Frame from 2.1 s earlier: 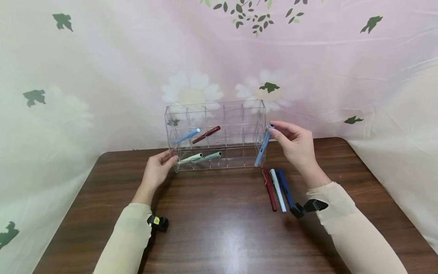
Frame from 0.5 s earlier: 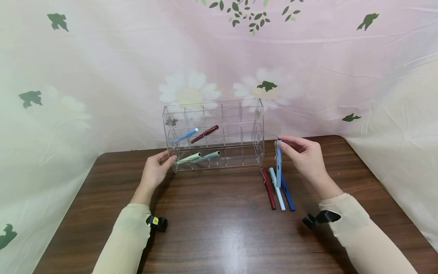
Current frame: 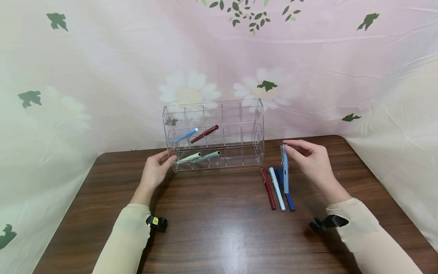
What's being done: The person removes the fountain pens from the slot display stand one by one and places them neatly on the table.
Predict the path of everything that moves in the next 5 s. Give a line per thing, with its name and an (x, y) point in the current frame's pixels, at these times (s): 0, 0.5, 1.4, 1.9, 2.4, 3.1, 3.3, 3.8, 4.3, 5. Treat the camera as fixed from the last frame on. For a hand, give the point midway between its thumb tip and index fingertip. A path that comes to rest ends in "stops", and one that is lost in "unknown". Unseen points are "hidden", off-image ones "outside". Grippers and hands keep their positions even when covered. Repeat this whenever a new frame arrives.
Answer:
grey-blue fountain pen: (285, 169) (293, 176) (297, 188) stops
right hand: (289, 145) (293, 151) (294, 163) (293, 168) (291, 169) (292, 168) (293, 166) (294, 163) (294, 160) (288, 154)

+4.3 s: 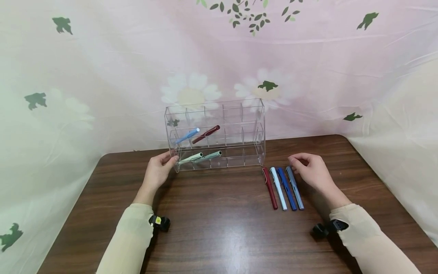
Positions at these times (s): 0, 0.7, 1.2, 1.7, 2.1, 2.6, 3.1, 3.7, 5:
sage green fountain pen: (208, 156) (208, 156) (208, 156) (208, 156) (208, 156) (208, 156) (208, 156) (208, 157) (218, 153)
right hand: (295, 159) (289, 154) (282, 150) (268, 148) (258, 149) (244, 150) (230, 151) (221, 152) (232, 148)

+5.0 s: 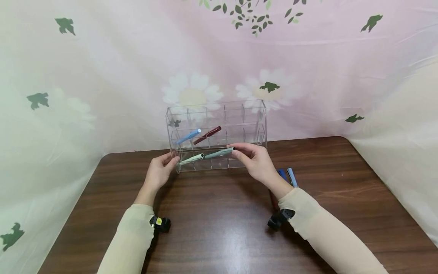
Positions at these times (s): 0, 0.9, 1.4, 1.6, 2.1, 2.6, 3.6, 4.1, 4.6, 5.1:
sage green fountain pen: (219, 154) (241, 155) (256, 161) (265, 166) (281, 171) (293, 176) (305, 187) stops
right hand: (233, 149) (261, 146) (273, 144) (277, 145) (287, 146) (295, 150) (303, 164) (302, 167) (303, 165) (302, 158)

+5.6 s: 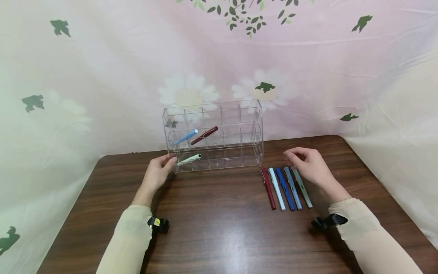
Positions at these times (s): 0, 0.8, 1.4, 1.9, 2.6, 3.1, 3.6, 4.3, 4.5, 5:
right hand: (290, 154) (277, 151) (265, 146) (258, 144) (245, 139) (233, 132) (222, 129) (216, 128) (217, 128) (221, 126)

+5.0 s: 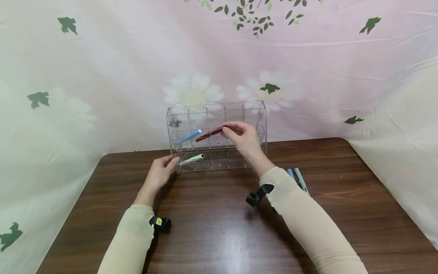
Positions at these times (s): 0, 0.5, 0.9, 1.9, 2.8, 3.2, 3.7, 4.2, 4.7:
dark red fountain pen: (210, 134) (215, 132) (219, 130) (232, 128) (262, 143) (270, 151) (277, 152) (284, 153) (291, 158)
right hand: (225, 127) (231, 124) (236, 121) (252, 114) (270, 118) (276, 122) (281, 125) (288, 129) (294, 133)

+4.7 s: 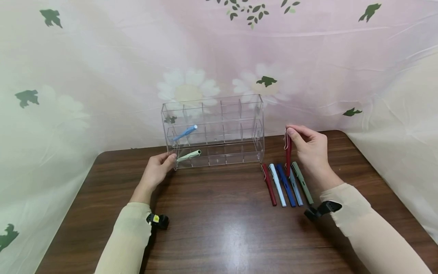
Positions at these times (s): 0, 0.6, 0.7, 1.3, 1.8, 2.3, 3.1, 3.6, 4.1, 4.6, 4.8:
dark red fountain pen: (289, 153) (301, 159) (303, 160) (311, 171) (313, 178) (313, 181) (313, 182) stops
right hand: (292, 128) (303, 134) (305, 135) (311, 147) (310, 154) (308, 159) (310, 160) (312, 159) (307, 154) (296, 149) (290, 149)

